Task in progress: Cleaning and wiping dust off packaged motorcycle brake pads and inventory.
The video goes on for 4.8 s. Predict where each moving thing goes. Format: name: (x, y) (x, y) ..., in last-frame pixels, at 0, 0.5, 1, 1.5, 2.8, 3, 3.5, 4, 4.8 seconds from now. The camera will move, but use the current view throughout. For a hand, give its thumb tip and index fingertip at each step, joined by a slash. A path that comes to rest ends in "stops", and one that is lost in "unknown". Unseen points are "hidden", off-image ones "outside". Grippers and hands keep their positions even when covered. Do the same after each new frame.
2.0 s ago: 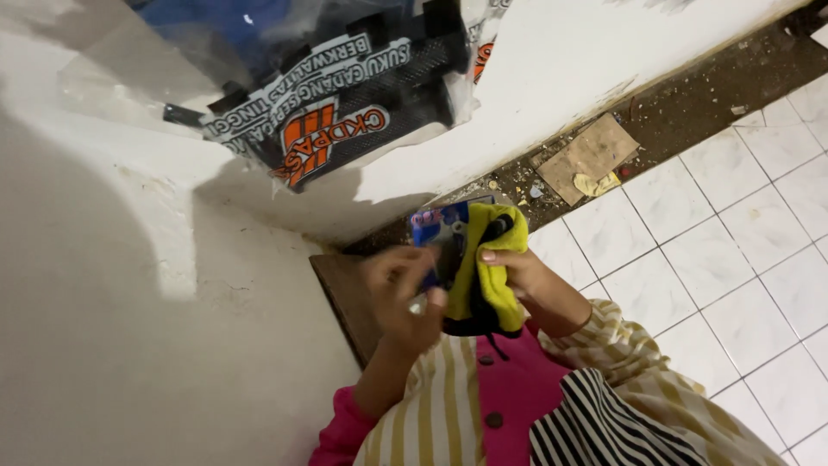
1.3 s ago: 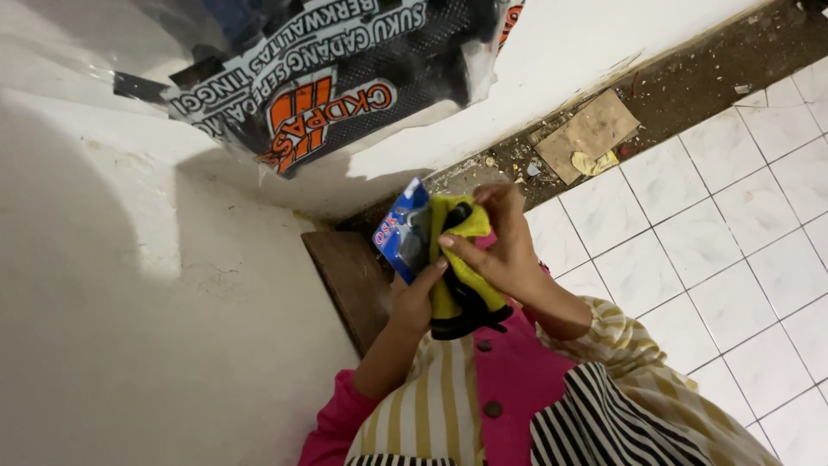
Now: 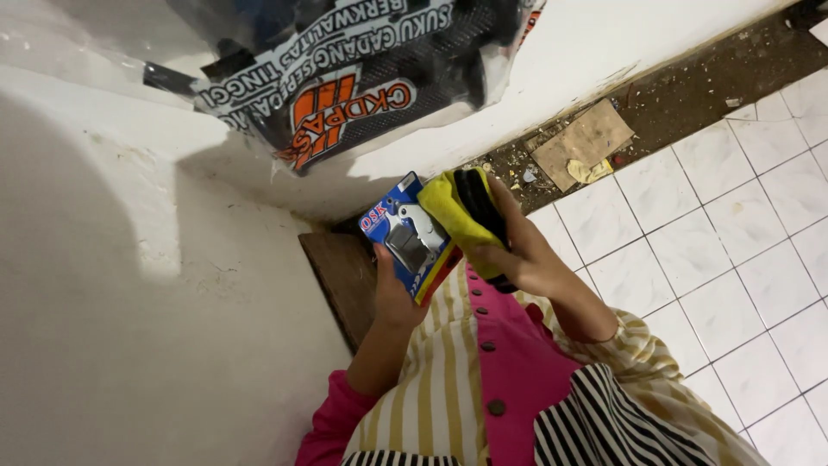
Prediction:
blue OSK brake pad package: (411, 238) (410, 240) (411, 238) (419, 235) (438, 273) (433, 223) (421, 255) (396, 254) (403, 251)
yellow and black cloth: (468, 223) (471, 223) (483, 222) (484, 236) (477, 254) (445, 279) (441, 311) (436, 325) (430, 323)
left hand: (361, 241)/(419, 216) (368, 254)/(414, 227) (356, 243)/(416, 205) (366, 248)/(419, 222) (411, 270)/(453, 249) (397, 272)/(445, 235) (402, 263)/(441, 221) (393, 247)/(428, 195) (370, 251)/(407, 181)
right hand: (471, 256)/(480, 176) (474, 222)/(466, 169) (487, 206)/(502, 152) (465, 227)/(465, 200) (467, 260)/(478, 206) (445, 288)/(444, 240) (441, 331)/(437, 302) (434, 340)/(435, 323) (433, 332)/(423, 309)

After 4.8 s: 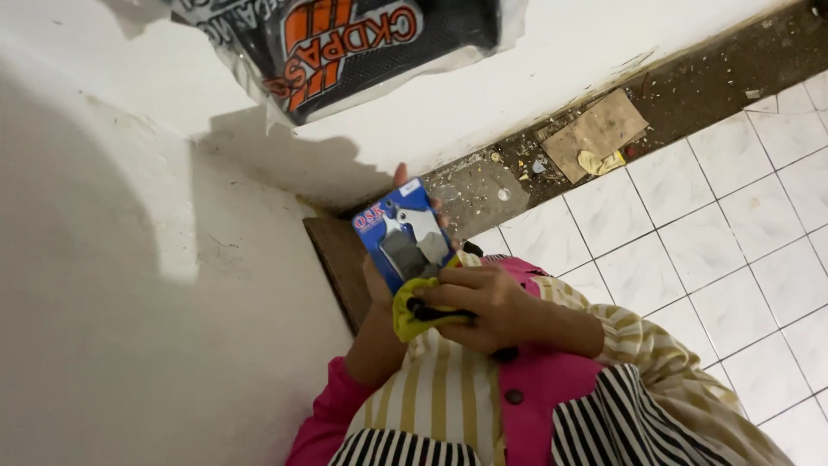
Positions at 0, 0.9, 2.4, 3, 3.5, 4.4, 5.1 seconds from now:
blue OSK brake pad package: (404, 238) (372, 275) (425, 248) (435, 239) (430, 236) (426, 230) (437, 246)
yellow and black cloth: (430, 308) (451, 278) (475, 221) (521, 198) (491, 226) (488, 254) (530, 221)
left hand: (371, 237)/(409, 169) (329, 333)/(314, 218) (420, 226)/(435, 213) (427, 225)/(462, 195) (474, 241)/(455, 201) (444, 238)/(440, 238) (398, 238)/(430, 191)
right hand: (432, 317)/(423, 295) (434, 294)/(438, 271) (467, 230)/(495, 152) (509, 215)/(514, 179) (495, 243)/(503, 197) (546, 265)/(494, 259) (501, 249)/(575, 216)

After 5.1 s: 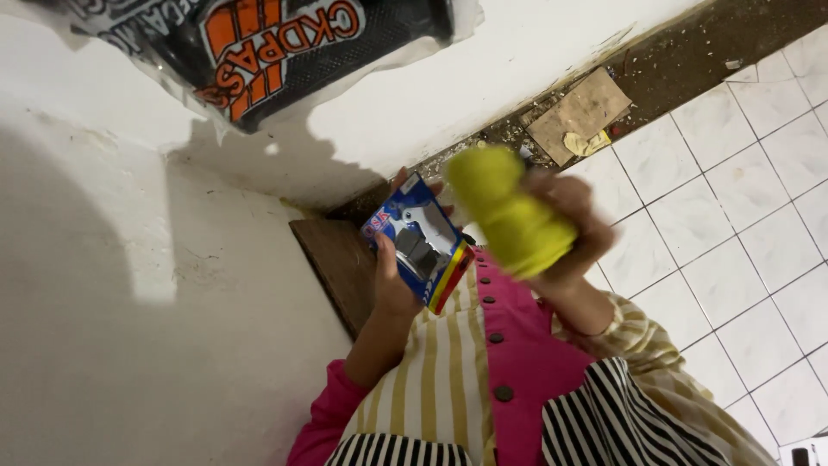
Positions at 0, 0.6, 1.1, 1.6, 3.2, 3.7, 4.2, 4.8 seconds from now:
blue OSK brake pad package: (418, 241) (424, 206) (412, 231) (409, 197) (401, 205) (420, 160) (407, 228) (394, 221)
yellow and black cloth: (508, 211) (432, 265) (510, 208) (444, 224) (436, 224) (418, 226) (436, 192) (434, 191)
left hand: (376, 235)/(409, 185) (393, 209)/(452, 194) (344, 225)/(405, 172) (440, 264)/(417, 225) (407, 259)/(400, 231) (417, 303)/(400, 273) (417, 276)/(401, 248) (421, 312)/(399, 267)
right hand: (482, 241)/(553, 204) (443, 276)/(427, 266) (490, 247)/(526, 206) (449, 257)/(441, 223) (437, 283)/(424, 260) (413, 279)/(399, 254) (466, 255)/(425, 220) (451, 245)/(421, 217)

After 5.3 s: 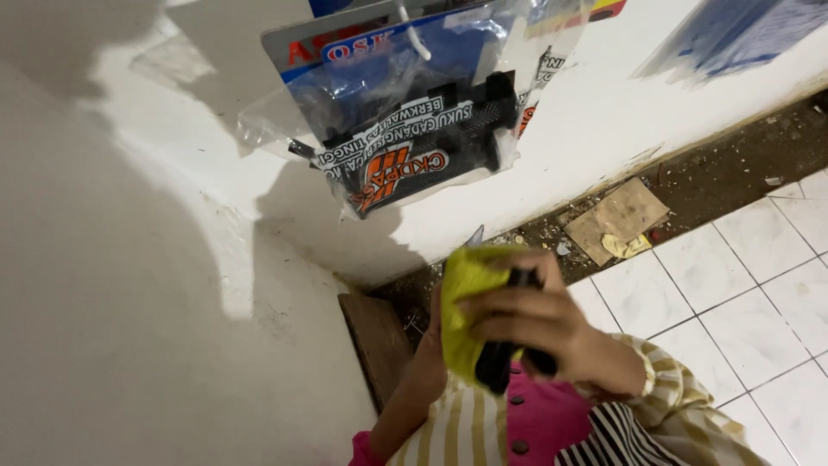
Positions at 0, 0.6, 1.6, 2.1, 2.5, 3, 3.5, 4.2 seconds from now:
blue OSK brake pad package: (474, 241) (476, 241) (440, 292) (433, 276) (421, 274) (415, 280) (404, 284) (408, 291)
yellow and black cloth: (481, 312) (484, 312) (494, 297) (473, 338) (481, 318) (481, 302) (466, 328) (482, 288)
left hand: (453, 341)/(458, 290) (441, 340)/(456, 279) (447, 356)/(420, 330) (443, 355)/(413, 324) (416, 331)/(441, 311) (460, 346)/(416, 323) (413, 346)/(425, 270) (455, 350)/(403, 338)
right hand: (500, 357)/(472, 321) (499, 351)/(474, 321) (492, 338)/(478, 317) (467, 364)/(460, 346) (481, 363)/(468, 331) (478, 328)/(472, 313) (477, 354)/(459, 329) (503, 328)/(470, 297)

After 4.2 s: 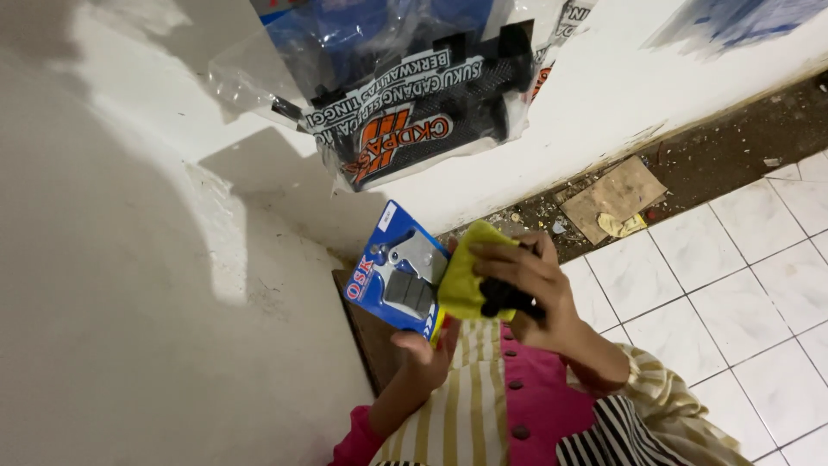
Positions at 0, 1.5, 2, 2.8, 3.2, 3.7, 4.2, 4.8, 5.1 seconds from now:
blue OSK brake pad package: (402, 273) (415, 267) (415, 273) (419, 260) (423, 257) (458, 262) (469, 224) (454, 235) (438, 257)
yellow and black cloth: (480, 272) (460, 310) (474, 300) (462, 314) (463, 316) (493, 288) (490, 283) (479, 285) (479, 291)
left hand: (449, 332)/(397, 320) (427, 357)/(424, 265) (386, 342)/(428, 250) (387, 318)/(441, 256) (392, 312)/(442, 259) (413, 308)/(456, 264) (428, 293)/(461, 269) (432, 322)/(449, 274) (418, 313)/(439, 280)
right hand: (501, 313)/(467, 282) (468, 345)/(447, 311) (461, 332)/(456, 305) (483, 360)/(448, 317) (473, 357)/(450, 325) (482, 323)/(469, 319) (493, 335)/(463, 316) (487, 341)/(453, 307) (491, 346)/(463, 313)

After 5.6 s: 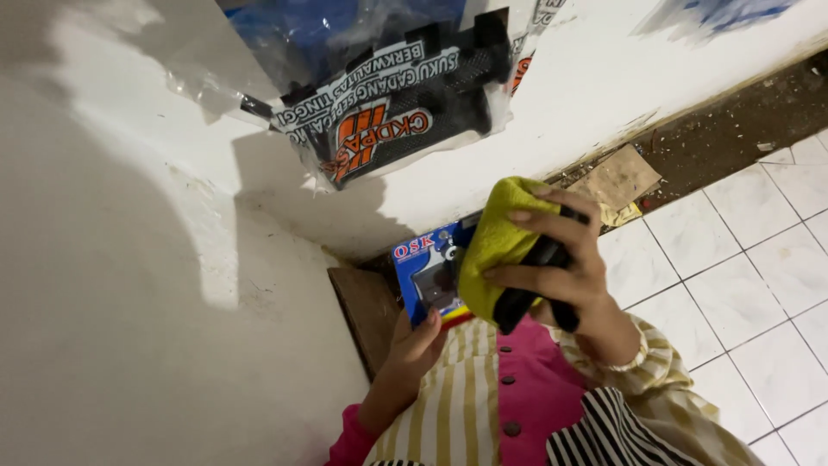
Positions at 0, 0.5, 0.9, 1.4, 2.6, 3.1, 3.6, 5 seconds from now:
blue OSK brake pad package: (436, 276) (437, 282) (444, 283) (431, 274) (432, 300) (437, 295) (468, 291) (400, 267)
yellow and black cloth: (511, 252) (520, 268) (533, 262) (556, 250) (508, 266) (507, 269) (539, 231) (461, 324)
left hand: (441, 330)/(441, 313) (412, 315)/(429, 301) (416, 316)/(432, 299) (427, 316)/(431, 286) (447, 324)/(448, 294) (450, 316)/(458, 286) (457, 321)/(471, 289) (444, 342)/(428, 281)
right hand: (518, 316)/(481, 281) (514, 322)/(496, 293) (523, 321)/(506, 288) (542, 286)/(549, 252) (506, 297)/(532, 257) (501, 297)/(521, 256) (534, 258)/(553, 217) (487, 372)/(451, 332)

